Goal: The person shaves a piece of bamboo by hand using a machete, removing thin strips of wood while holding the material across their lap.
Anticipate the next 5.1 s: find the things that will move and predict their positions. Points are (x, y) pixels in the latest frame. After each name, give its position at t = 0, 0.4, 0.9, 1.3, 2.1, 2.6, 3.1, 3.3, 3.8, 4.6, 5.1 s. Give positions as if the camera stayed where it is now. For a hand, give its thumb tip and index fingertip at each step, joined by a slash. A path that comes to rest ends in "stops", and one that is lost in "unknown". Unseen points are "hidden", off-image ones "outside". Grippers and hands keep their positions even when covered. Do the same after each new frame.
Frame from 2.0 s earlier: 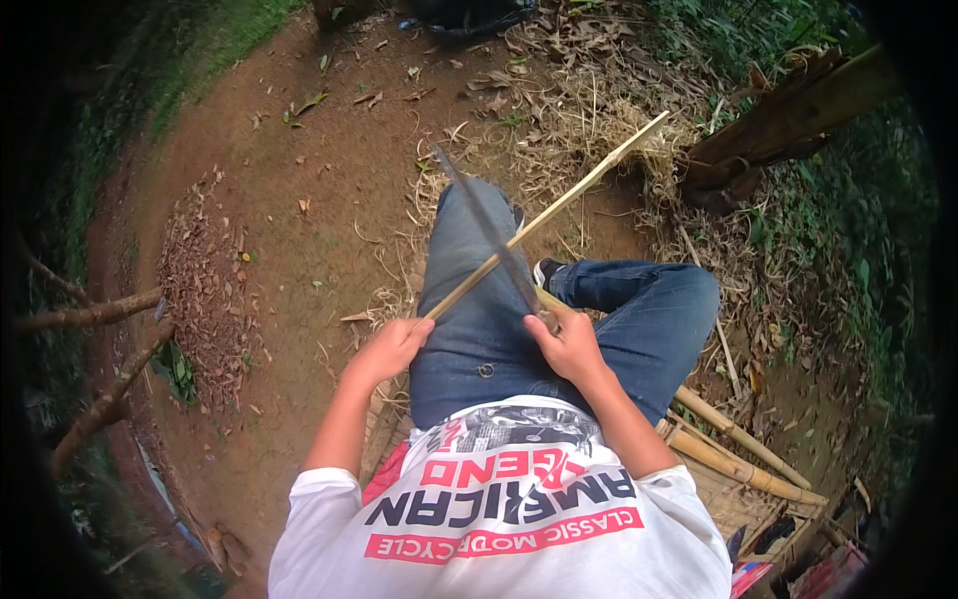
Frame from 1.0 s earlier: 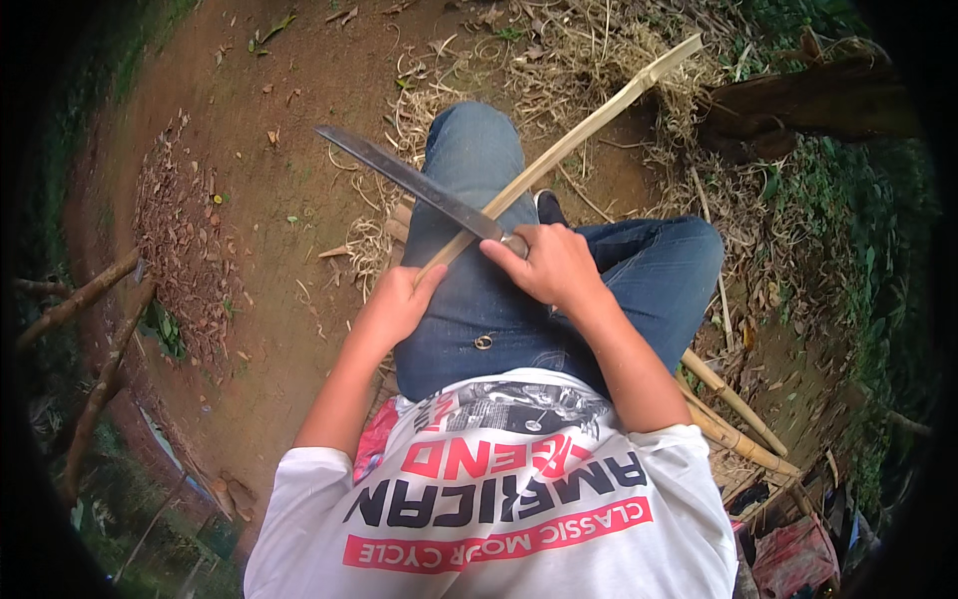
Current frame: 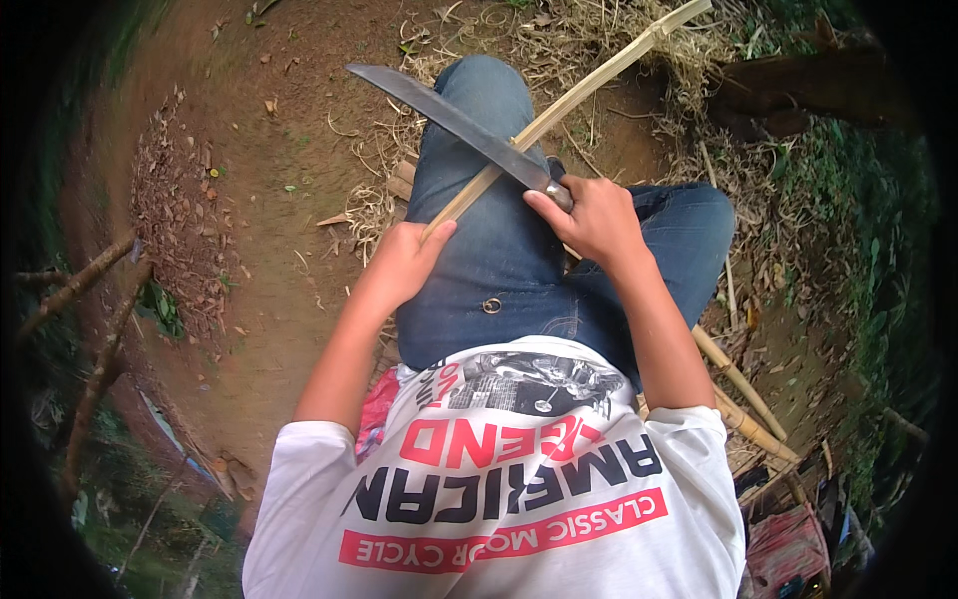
machete: (476, 136) (482, 138) (545, 120) (477, 127) (574, 111) (492, 118) (529, 99) (488, 123) (480, 116) (520, 81) (496, 93)
split bamboo strip: (524, 141) (535, 143) (530, 144) (524, 135) (540, 147) (539, 128) (549, 130) (527, 127) (531, 118) (522, 116) (535, 111)
left hand: (451, 224)/(426, 258) (456, 225)/(426, 259) (456, 221)/(425, 257) (451, 221)/(422, 255) (452, 227)/(426, 262) (448, 220)/(422, 254) (454, 219)/(423, 252) (433, 226)/(412, 257) (432, 217)/(408, 249) (418, 224)/(403, 258) (431, 219)/(409, 248)
right hand: (526, 198)/(569, 209) (546, 193)/(588, 193) (598, 179)/(630, 189) (536, 181)/(579, 188) (627, 161)/(661, 173) (547, 170)/(587, 175) (575, 161)/(603, 175) (553, 166)/(587, 168) (537, 164)/(574, 168) (571, 134)/(608, 149) (552, 146)/(587, 165)

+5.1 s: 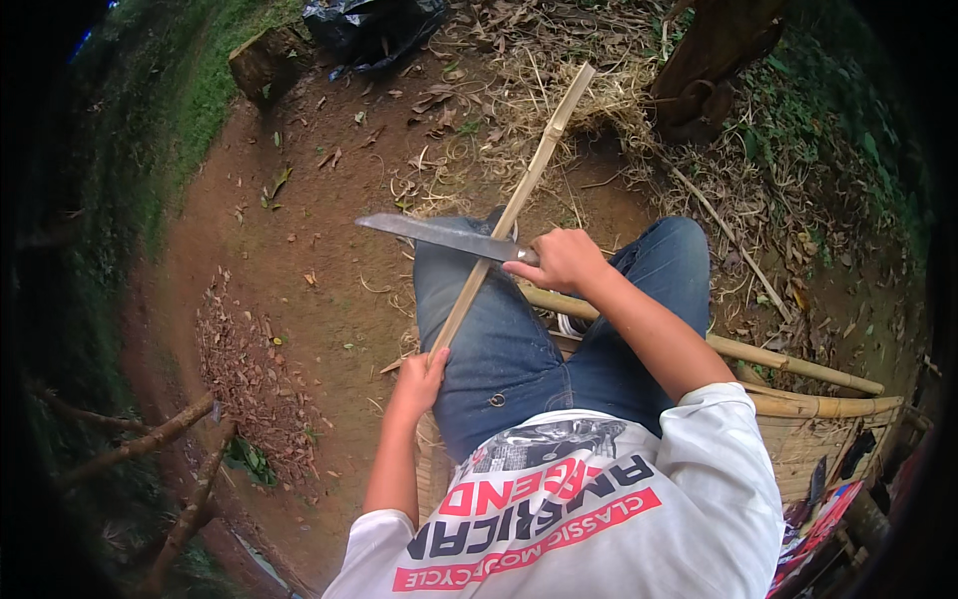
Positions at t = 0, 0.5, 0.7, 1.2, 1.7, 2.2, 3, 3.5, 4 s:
machete: (457, 240) (508, 176) (468, 232) (478, 231) (533, 159) (612, 122) (484, 256) (511, 238) (562, 138)
split bamboo strip: (497, 237) (508, 228) (499, 228) (511, 224) (515, 225) (523, 241) (510, 250) (488, 270) (500, 261)
left hand: (447, 350)/(440, 376) (449, 343)/(442, 370) (442, 352)/(437, 378) (446, 347)/(437, 373) (447, 342)/(442, 370) (448, 345)/(434, 371) (454, 341)/(439, 368) (456, 345)/(445, 360) (453, 342)/(450, 348)
right hand: (510, 265)/(553, 262) (552, 221)/(589, 226) (523, 255)/(563, 247) (533, 260)/(570, 252) (573, 205)/(608, 214) (637, 163)/(666, 187) (534, 319)/(555, 307) (562, 289)/(581, 281) (592, 219)/(599, 214)

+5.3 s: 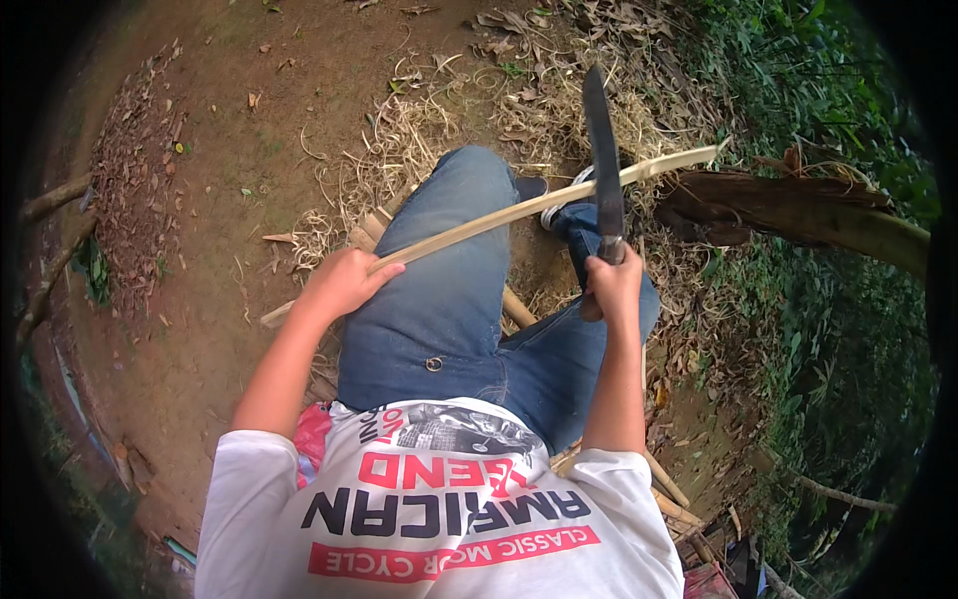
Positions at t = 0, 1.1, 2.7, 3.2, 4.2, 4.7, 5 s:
machete: (608, 177) (607, 190) (636, 193) (634, 194) (563, 191) (532, 198) (525, 205)
split bamboo strip: (497, 219) (495, 223) (492, 216) (490, 216) (477, 215) (471, 223) (468, 226)
left hand: (398, 269)/(374, 279) (407, 266)/(376, 275) (413, 258)/(390, 263) (417, 257)/(384, 267) stops
right hand: (590, 257)/(595, 251) (601, 280)/(609, 273) (590, 279)/(597, 274) (588, 285)/(592, 276) (563, 293)/(568, 280) (556, 291)/(561, 278) (553, 293)/(555, 277)

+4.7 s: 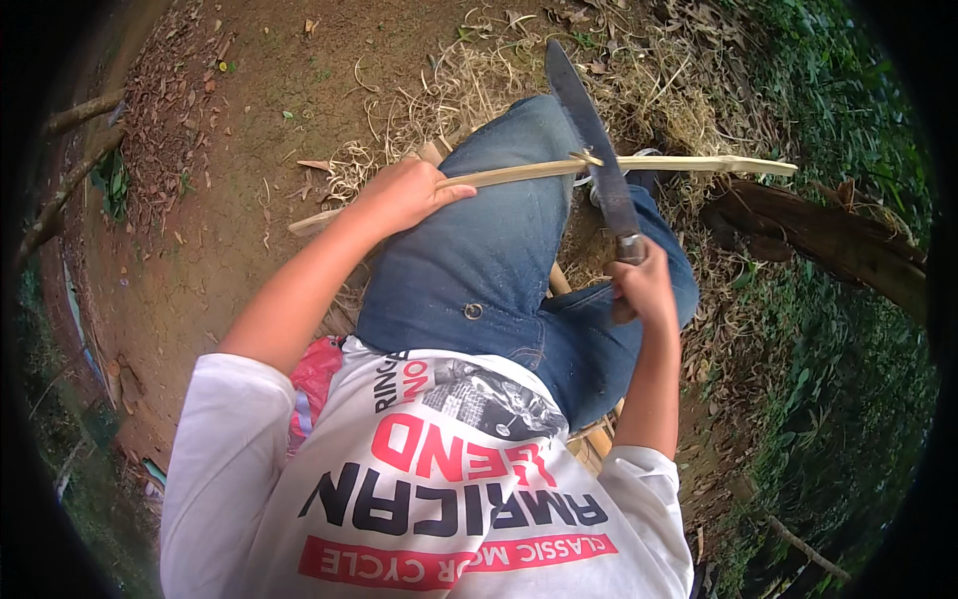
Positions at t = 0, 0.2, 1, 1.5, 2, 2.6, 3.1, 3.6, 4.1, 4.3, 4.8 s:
machete: (603, 162) (594, 167) (579, 159) (575, 166) (575, 175) (593, 178) (662, 180) (658, 185) (628, 178) (570, 180) (675, 201)
split bamboo strip: (539, 171) (534, 174) (524, 171) (522, 165) (526, 168) (539, 169) (551, 168) (555, 173) (566, 169) (560, 167) (572, 151)
left hand: (480, 195)/(434, 201) (481, 195)/(434, 202) (482, 192)/(439, 197) (481, 190)/(441, 193) (401, 211)/(363, 210) (406, 215)/(348, 222) (430, 210)/(371, 218) (437, 208)/(379, 217) (448, 205)/(390, 211) (451, 204)/(397, 211) (474, 197)/(421, 225)
right hand: (609, 262)/(616, 249) (605, 263)/(609, 248) (583, 262)/(586, 248) (576, 259)/(580, 246) (561, 268)/(567, 261) (583, 269)/(589, 257) (611, 265)/(617, 254) (599, 270)/(605, 254) (584, 274)/(589, 253) (570, 278)/(574, 258) (616, 281)/(623, 278)

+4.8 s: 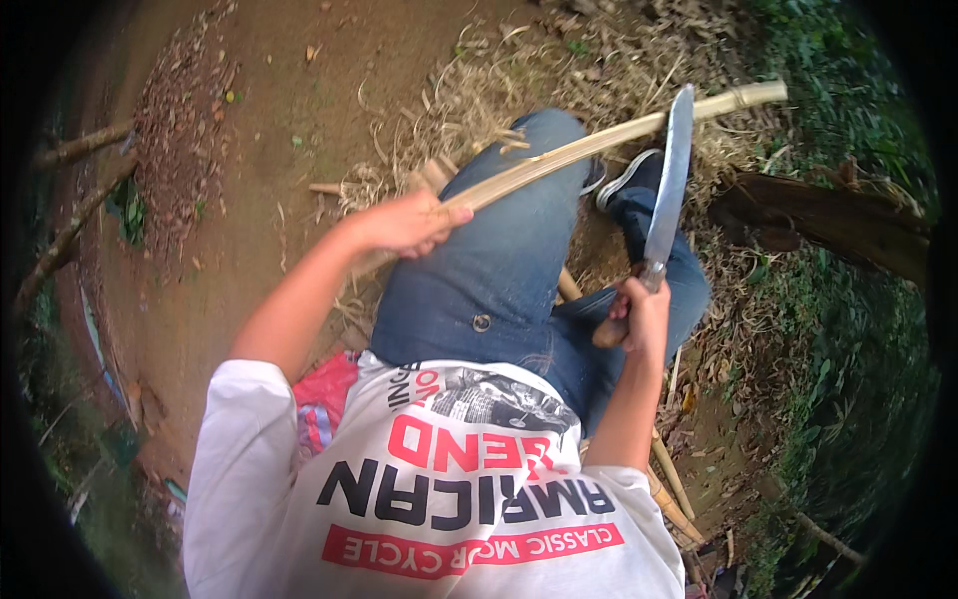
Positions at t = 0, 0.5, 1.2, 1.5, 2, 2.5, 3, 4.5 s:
machete: (671, 195) (696, 250) (735, 338) (711, 319) (698, 310) (746, 315) (640, 208) (540, 172)
split bamboo strip: (561, 156) (589, 103) (466, 185) (508, 227) (516, 211) (544, 196) (529, 132) (515, 200)
left hand: (471, 209)/(424, 240) (607, 208)/(629, 226) (603, 283)/(604, 238) (600, 275)/(598, 232) (605, 334)/(613, 314) (427, 162)/(420, 138) (462, 203)/(449, 193) (454, 243)/(424, 249)
right hand: (620, 280)/(627, 276) (606, 329)/(608, 328) (644, 358)/(648, 370) (639, 339)/(640, 337) (646, 321)/(643, 315) (692, 321)/(689, 324) (613, 302)/(629, 303) (558, 242)/(591, 256)

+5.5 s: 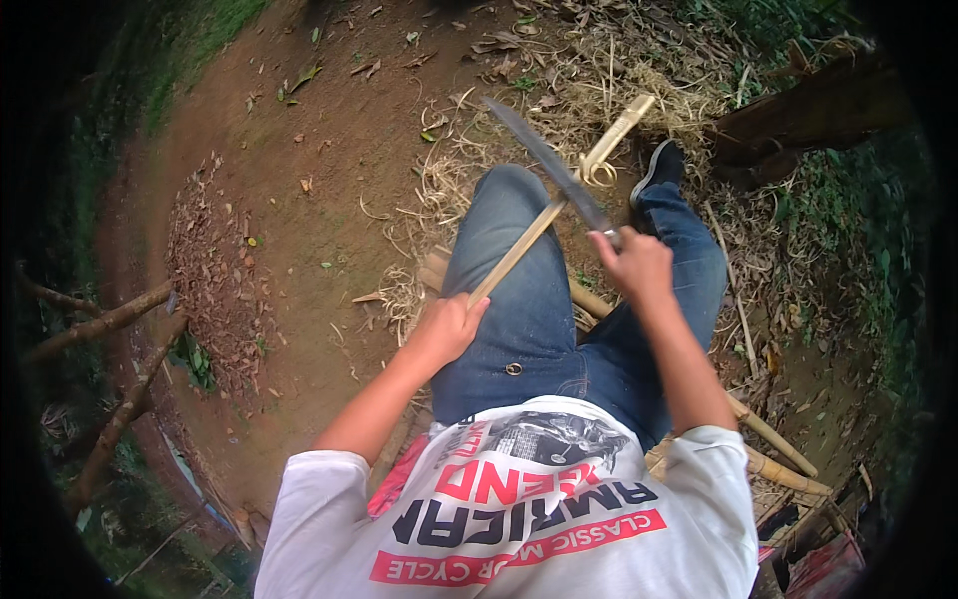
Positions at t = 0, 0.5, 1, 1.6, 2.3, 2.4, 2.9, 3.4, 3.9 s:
machete: (563, 180) (536, 177) (511, 205) (550, 197) (587, 159) (523, 234) (656, 170) (664, 188) (632, 211)
split bamboo strip: (524, 243) (538, 234) (537, 234) (536, 231) (557, 222) (552, 228) (548, 219) (535, 230) (521, 258)
right hand: (583, 242)/(620, 251) (573, 239)/(609, 247) (568, 245)/(607, 244) (608, 235)/(641, 230) (629, 221)/(660, 226) (598, 241)/(636, 235) (666, 231)/(669, 263) (657, 271)/(646, 307) (625, 292)/(622, 325)

